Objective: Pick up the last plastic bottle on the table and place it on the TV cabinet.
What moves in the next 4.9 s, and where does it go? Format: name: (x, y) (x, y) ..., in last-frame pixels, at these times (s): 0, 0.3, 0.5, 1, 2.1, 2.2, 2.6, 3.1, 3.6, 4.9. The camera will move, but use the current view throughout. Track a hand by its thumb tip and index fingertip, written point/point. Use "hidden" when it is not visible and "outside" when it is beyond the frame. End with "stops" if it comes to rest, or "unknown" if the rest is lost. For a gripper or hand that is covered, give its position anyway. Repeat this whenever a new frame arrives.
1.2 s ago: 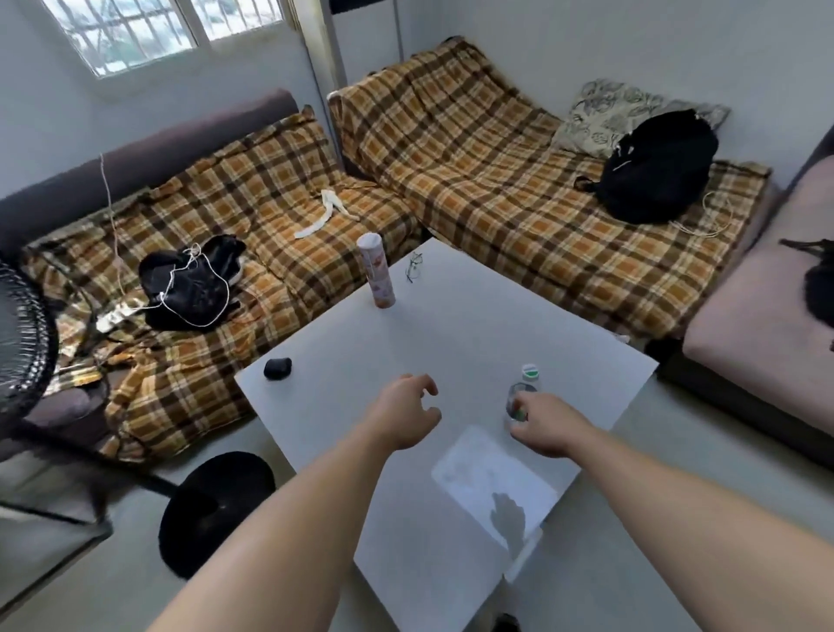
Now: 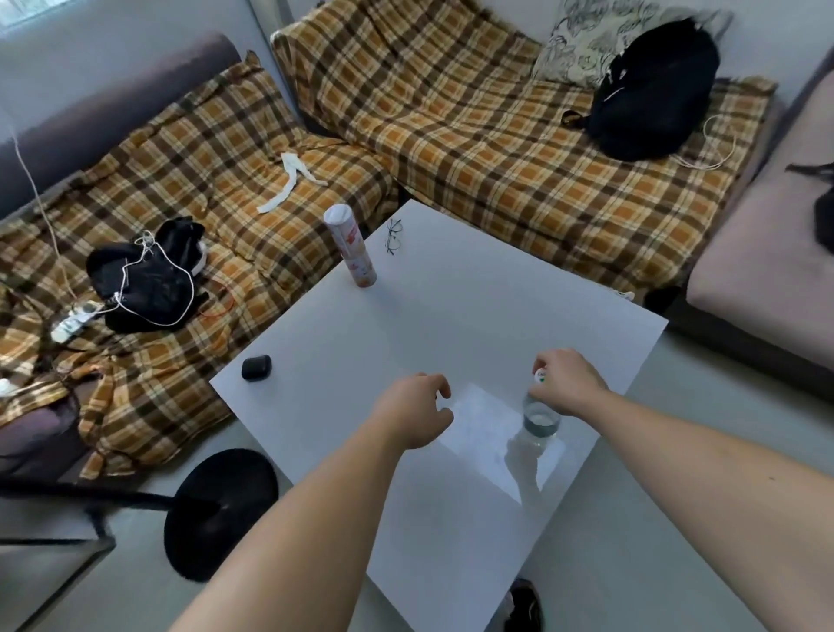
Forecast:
clear plastic water bottle with green label and white cap: (541, 410) (547, 426) (574, 472) outside hidden hidden hidden hidden hidden hidden
left hand: (446, 405)/(446, 389) (462, 395)/(465, 375) (477, 431)/(487, 407) outside unknown
right hand: (539, 386)/(536, 379) (555, 401)/(556, 389) (590, 452)/(594, 443) outside unknown

